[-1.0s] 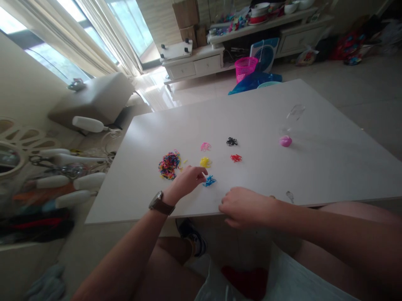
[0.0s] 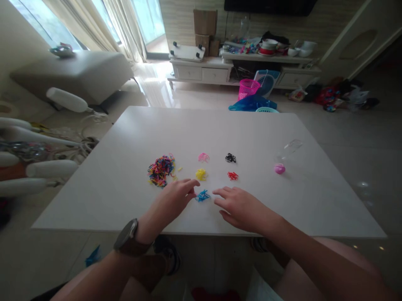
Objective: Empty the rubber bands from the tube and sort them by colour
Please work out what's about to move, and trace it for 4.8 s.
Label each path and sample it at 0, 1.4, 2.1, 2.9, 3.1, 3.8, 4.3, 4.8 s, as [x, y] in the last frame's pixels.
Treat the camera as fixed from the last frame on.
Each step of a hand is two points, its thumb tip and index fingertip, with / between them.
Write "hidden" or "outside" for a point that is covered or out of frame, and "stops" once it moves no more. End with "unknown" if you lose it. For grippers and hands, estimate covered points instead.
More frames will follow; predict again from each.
yellow rubber band: hidden hidden hidden hidden [192, 166] [206, 170] [205, 176] [201, 169]
red rubber band: hidden hidden hidden hidden hidden [208, 172] [206, 178] [235, 170]
left hand: [194, 193]/[199, 189] [180, 148]/[182, 147] [173, 178]/[178, 173] [174, 173]/[178, 167] [191, 170]/[192, 165] [211, 169]/[206, 166] [210, 176]/[204, 173] [201, 171]/[202, 169]
right hand: [222, 209]/[217, 207] [231, 214]/[229, 215] [286, 254]/[277, 251] outside [274, 275]/[266, 277] [217, 191]/[210, 185] [210, 195]/[201, 183] [235, 176]/[234, 175]

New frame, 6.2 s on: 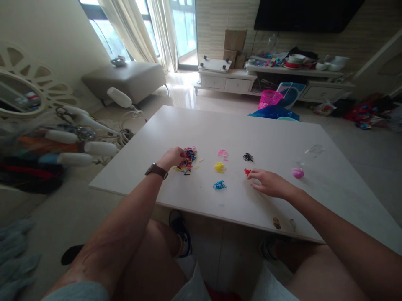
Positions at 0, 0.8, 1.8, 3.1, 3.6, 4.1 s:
pink rubber band: hidden hidden [238, 173] [223, 154] hidden hidden
black rubber band: hidden hidden [242, 169] [252, 157] hidden hidden
left hand: [184, 160]/[185, 161] [189, 153]/[189, 152] [240, 170]/[237, 168] [221, 158]/[223, 156] [220, 165]/[223, 162] [220, 160]/[220, 161]
right hand: [252, 183]/[247, 181] [248, 184]/[245, 184] [245, 170]/[242, 171] [253, 163]/[249, 159] [251, 165]/[247, 162] [252, 167]/[248, 164]

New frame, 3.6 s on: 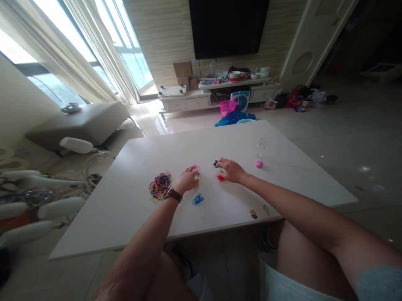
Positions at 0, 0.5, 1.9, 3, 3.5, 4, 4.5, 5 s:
left hand: [196, 180]/[199, 176] [195, 175]/[196, 176] [160, 185]/[162, 186] [165, 182]/[166, 181] [165, 182]/[169, 181] [168, 183]/[172, 180] [168, 184]/[171, 183] [167, 181]/[171, 178]
right hand: [221, 171]/[217, 169] [222, 172]/[218, 170] [218, 178]/[216, 179] [219, 178]/[218, 179] stops

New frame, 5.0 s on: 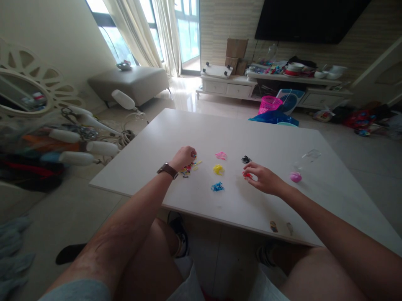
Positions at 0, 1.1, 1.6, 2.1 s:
left hand: [192, 159]/[196, 157] [243, 175]/[240, 173] [242, 176]/[240, 174] [239, 174]/[233, 173]

